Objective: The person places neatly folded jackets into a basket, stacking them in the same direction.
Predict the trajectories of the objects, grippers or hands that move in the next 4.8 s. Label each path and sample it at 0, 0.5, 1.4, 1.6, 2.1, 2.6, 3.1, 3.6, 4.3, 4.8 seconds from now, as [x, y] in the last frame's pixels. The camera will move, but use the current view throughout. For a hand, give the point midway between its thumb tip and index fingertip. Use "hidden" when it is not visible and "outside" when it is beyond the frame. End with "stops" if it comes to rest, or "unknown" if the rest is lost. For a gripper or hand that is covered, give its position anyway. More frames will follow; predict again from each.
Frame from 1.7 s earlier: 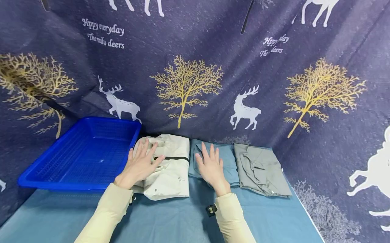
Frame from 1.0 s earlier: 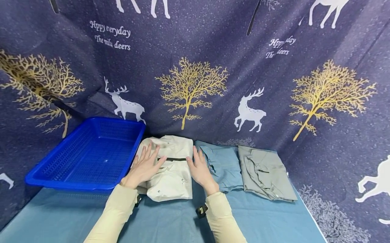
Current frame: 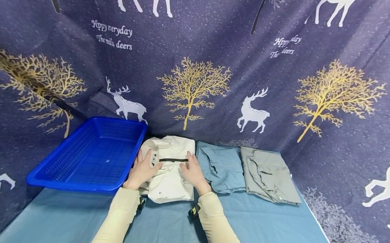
white folded jacket with black zipper: [169, 170] [169, 170] [169, 170] [169, 170] [170, 170] [171, 170] [172, 169] [173, 166] [173, 163] [172, 162]
left hand: [154, 156] [150, 159] [149, 159] [150, 159] [150, 158] [151, 156] [152, 155] [153, 151] [152, 146] [148, 144]
right hand: [184, 157] [183, 160] [183, 162] [183, 161] [183, 159] [185, 158] [186, 155] [189, 151] [192, 148] [190, 147]

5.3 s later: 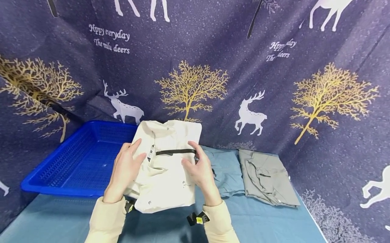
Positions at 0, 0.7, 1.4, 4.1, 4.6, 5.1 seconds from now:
white folded jacket with black zipper: [165, 165] [149, 163] [126, 148] [100, 161] stops
left hand: [141, 146] [121, 142] [97, 129] unknown
right hand: [186, 150] [168, 147] [142, 134] [113, 159] [109, 160] [112, 149]

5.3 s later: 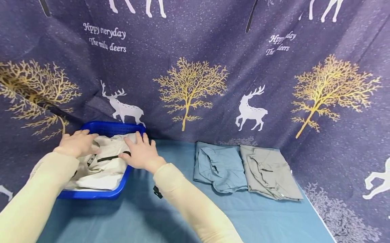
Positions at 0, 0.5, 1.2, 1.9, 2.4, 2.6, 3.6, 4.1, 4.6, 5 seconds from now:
left hand: [95, 144] [128, 142] [156, 152] [174, 157] [189, 164] [194, 166] [202, 166] [202, 161] [203, 159] [202, 157]
right hand: [120, 145] [147, 142] [190, 151] [217, 153] [232, 159] [234, 161] [236, 164] [234, 163] stops

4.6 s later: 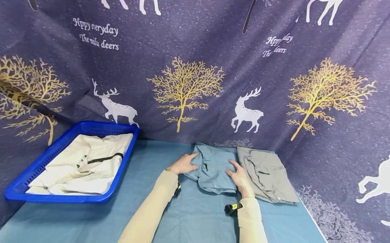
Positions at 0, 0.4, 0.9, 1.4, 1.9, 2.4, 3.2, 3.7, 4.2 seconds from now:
blue folded jacket: [214, 168] [213, 168] [211, 170] [210, 171] [205, 169] [193, 167] [168, 163] [150, 160] [127, 156]
left hand: [198, 161] [197, 159] [197, 159] [195, 159] [190, 156] [176, 156] [152, 148] [136, 145] [112, 139]
right hand: [228, 166] [227, 167] [223, 168] [223, 165] [219, 161] [208, 157] [182, 153] [167, 150] [145, 145]

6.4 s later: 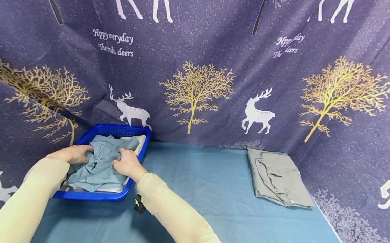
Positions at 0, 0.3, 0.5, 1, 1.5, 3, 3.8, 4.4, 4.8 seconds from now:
right hand: [114, 155] [118, 155] [120, 155] [137, 158] [170, 154] [248, 161] [284, 167] [292, 172] [286, 174]

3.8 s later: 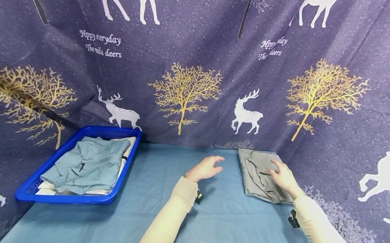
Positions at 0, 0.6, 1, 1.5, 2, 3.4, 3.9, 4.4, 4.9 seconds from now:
gray folded jacket: [263, 175] [263, 175] [263, 176] [260, 180] [261, 186] [222, 176] [198, 173] [171, 166] [141, 158]
left hand: [224, 165] [240, 172] [245, 170] [241, 171] [242, 175] [202, 163] [180, 160] [154, 153] [122, 145]
right hand: [271, 165] [280, 170] [274, 173] [270, 175] [270, 177] [236, 166] [213, 163] [188, 156] [160, 146]

